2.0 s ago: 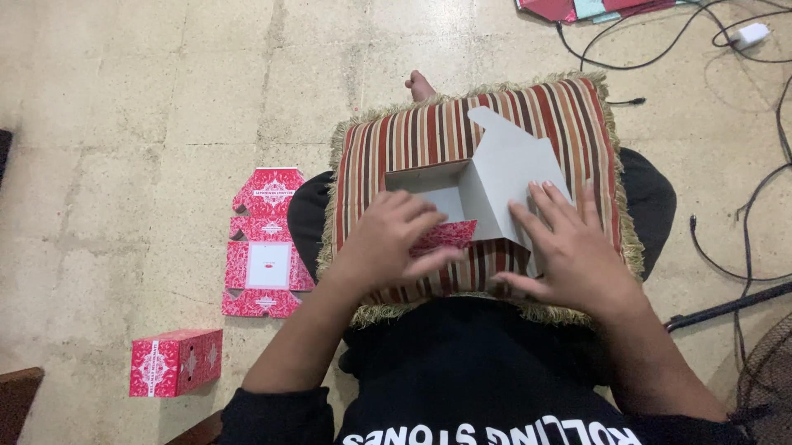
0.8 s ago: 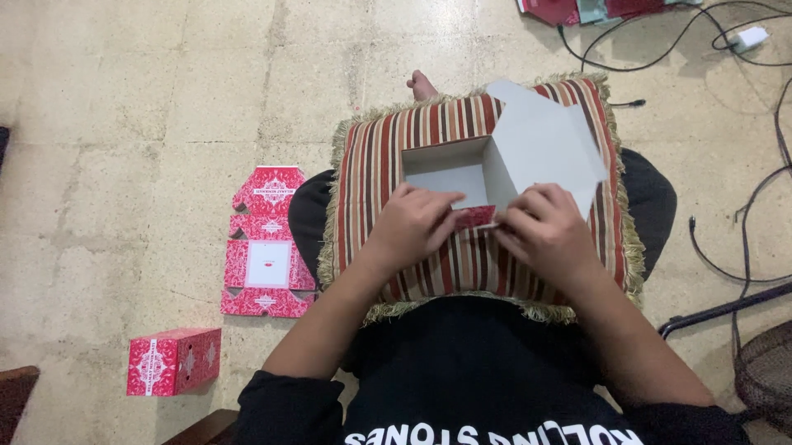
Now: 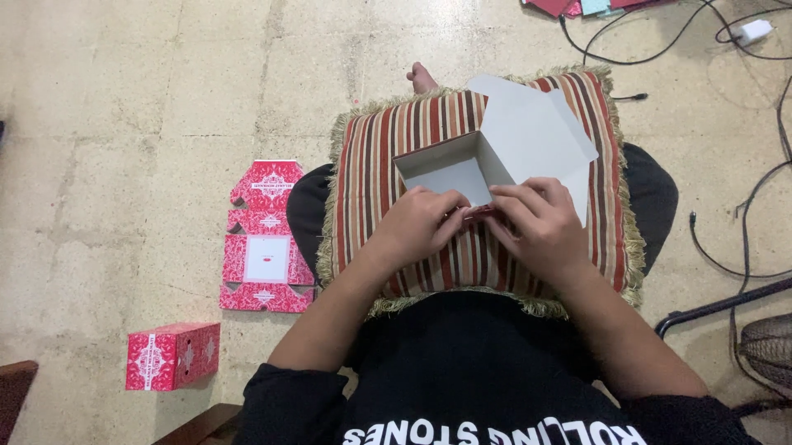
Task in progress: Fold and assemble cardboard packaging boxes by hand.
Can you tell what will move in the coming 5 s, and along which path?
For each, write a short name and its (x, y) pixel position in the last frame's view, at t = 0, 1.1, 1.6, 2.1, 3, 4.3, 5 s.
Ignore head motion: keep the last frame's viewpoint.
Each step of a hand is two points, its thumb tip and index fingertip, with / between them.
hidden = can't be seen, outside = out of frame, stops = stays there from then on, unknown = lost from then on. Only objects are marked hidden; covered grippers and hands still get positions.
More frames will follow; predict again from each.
pink patterned cardboard box: (483, 167) (481, 165) (481, 165) (477, 168) (478, 171) (497, 175) (497, 174)
left hand: (466, 211)/(467, 210) (458, 212)/(459, 205) (453, 221)/(453, 213) (448, 224)/(454, 205) (466, 232)/(458, 215) (454, 230)/(454, 225) (467, 228)/(458, 196)
right hand: (485, 210)/(489, 202) (483, 210)/(481, 202) (483, 212)/(482, 205) (482, 217)/(482, 211) (479, 224)/(474, 211) (485, 236)/(472, 227) (493, 238)/(484, 227)

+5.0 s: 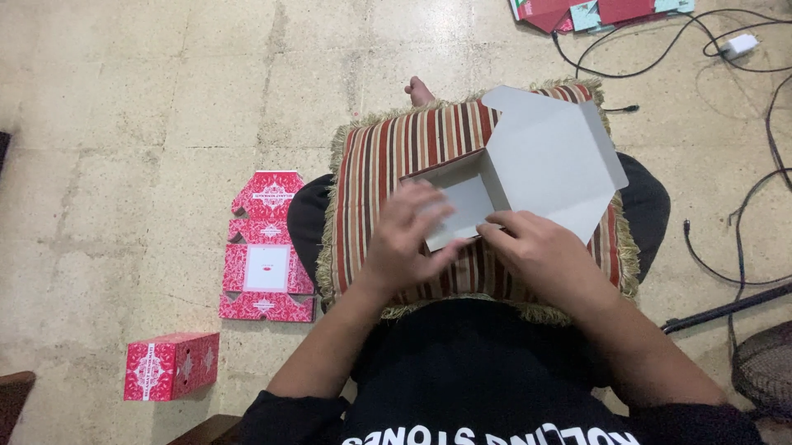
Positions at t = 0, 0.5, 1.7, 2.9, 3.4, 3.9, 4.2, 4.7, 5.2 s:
pink patterned cardboard box: (495, 183) (500, 187) (491, 190) (486, 185) (480, 202) (480, 240) (471, 219) (475, 225) (477, 232)
left hand: (466, 235)/(457, 204) (440, 236)/(421, 185) (453, 217)/(445, 184) (451, 215)/(428, 161) (428, 181)/(431, 166) (450, 203)/(457, 165) (434, 175)/(426, 149) (456, 186)/(435, 167) (472, 199)/(459, 185)
right hand: (492, 245)/(483, 235) (645, 245)/(664, 200) (523, 219)/(526, 182) (521, 211)/(549, 146) (529, 198)/(544, 167) (521, 250)/(521, 173) (609, 218)/(529, 163) (549, 174)/(484, 174) (510, 177)/(502, 162)

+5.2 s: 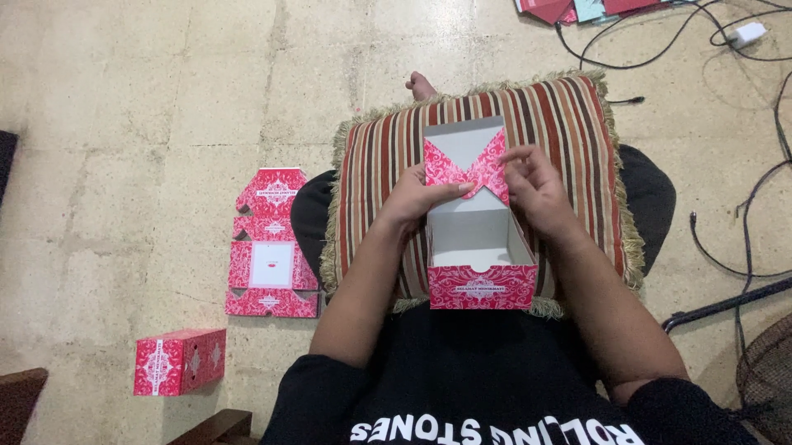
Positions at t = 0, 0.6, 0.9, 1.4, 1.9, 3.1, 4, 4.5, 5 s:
pink patterned cardboard box: (475, 222) (477, 198) (471, 201) (468, 205) (455, 212) (458, 202) (453, 203) (469, 212) (498, 232)
left hand: (470, 189)/(457, 176) (480, 181)/(462, 176) (478, 189)/(457, 184) (477, 194)/(455, 191) (466, 186)/(452, 179) (461, 170)/(444, 167) (457, 176)/(441, 168) (442, 164)/(442, 181) (433, 161)/(433, 188)
right hand: (508, 167)/(500, 152) (497, 138)/(496, 148) (498, 136)/(498, 145) (497, 143)/(504, 149) (487, 146)/(491, 163) (477, 168)/(483, 185) (477, 191)/(499, 203) (465, 187)/(478, 178) (473, 192)/(479, 176)

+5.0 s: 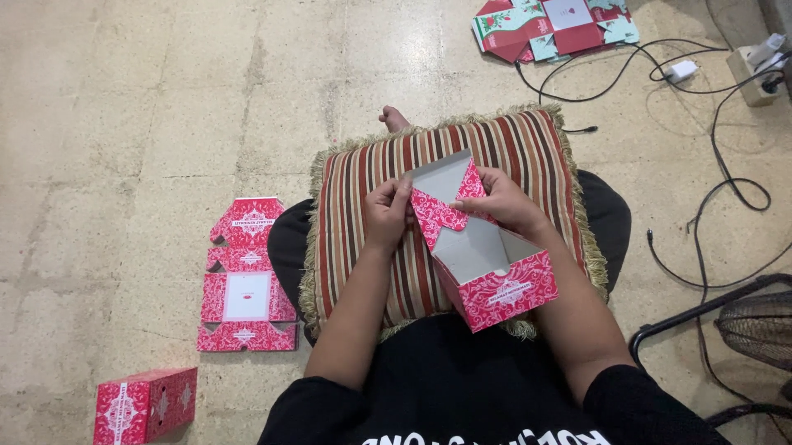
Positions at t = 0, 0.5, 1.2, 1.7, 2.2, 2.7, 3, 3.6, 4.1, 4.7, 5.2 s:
pink patterned cardboard box: (475, 245) (477, 246) (474, 237) (475, 242) (474, 234) (470, 225) (469, 222) (456, 218) (452, 193) (445, 160) (442, 158)
left hand: (411, 179)/(412, 205) (418, 183)/(417, 201) (422, 184)/(420, 202) (417, 182)/(417, 203) (430, 190)/(424, 208) (430, 192)/(423, 209) (433, 194)/(423, 211) (428, 190)/(413, 201) (386, 184)/(383, 167) (422, 210)/(374, 172) (445, 204)/(359, 156)
right hand: (451, 207)/(455, 192) (452, 204)/(457, 190) (453, 197)/(458, 184) (452, 202)/(457, 187) (455, 192)/(461, 180) (457, 186)/(463, 175) (460, 182)/(465, 169) (465, 190)/(466, 152) (474, 179)/(481, 147) (477, 172)/(518, 131) (476, 180)/(529, 131)

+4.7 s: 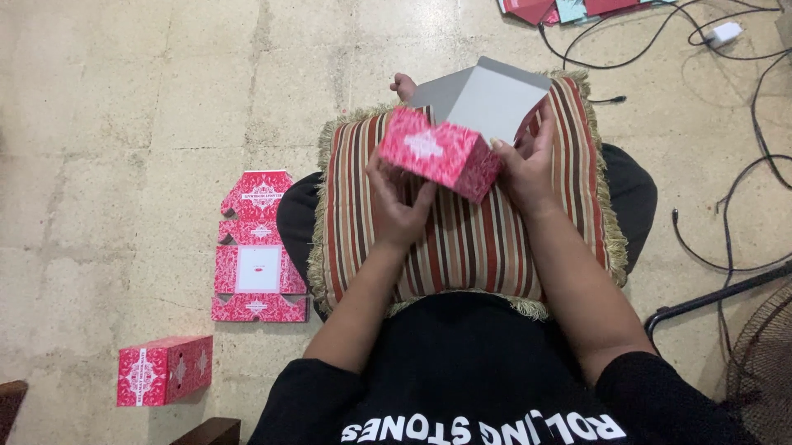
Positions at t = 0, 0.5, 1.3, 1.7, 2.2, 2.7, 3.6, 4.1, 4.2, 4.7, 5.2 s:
pink patterned cardboard box: (460, 136) (457, 134) (454, 142) (460, 140) (463, 142) (462, 139) (484, 144) (509, 166) (506, 167) (505, 165) (496, 163)
left hand: (435, 190)/(385, 148) (460, 184)/(369, 131) (451, 188)/(372, 130) (459, 195)/(381, 131) (458, 199)/(384, 128) (465, 201)/(383, 132) (409, 173)/(387, 137) (449, 200)/(453, 148) (465, 205)/(460, 159) (476, 168)/(460, 154) (490, 195)/(465, 136)
right hand: (495, 149)/(542, 103) (494, 158)/(555, 103) (492, 167)/(546, 100) (489, 160)/(546, 96) (485, 164)/(550, 108) (486, 180)/(544, 100) (475, 194)/(495, 133) (478, 198)/(491, 140) (497, 204)/(511, 149) (530, 236)/(538, 186) (504, 206)/(509, 154)

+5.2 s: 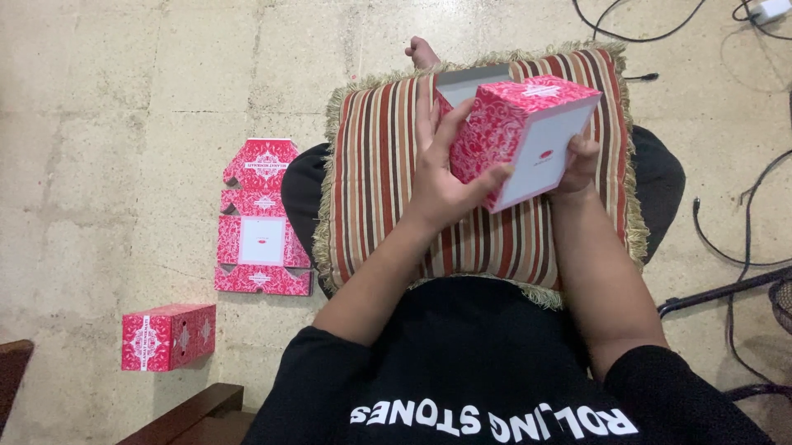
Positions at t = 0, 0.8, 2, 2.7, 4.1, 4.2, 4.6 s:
pink patterned cardboard box: (515, 136) (493, 148) (484, 160) (484, 162) (481, 173) stops
left hand: (508, 171)/(483, 103) (477, 181)/(455, 108) (464, 200)/(446, 122) (468, 200)/(442, 121) (460, 183)/(464, 147) stops
right hand: (519, 184)/(528, 126) (522, 186)/(531, 115) (503, 202)/(531, 109) (505, 204)/(547, 123) (527, 127)/(510, 125) stops

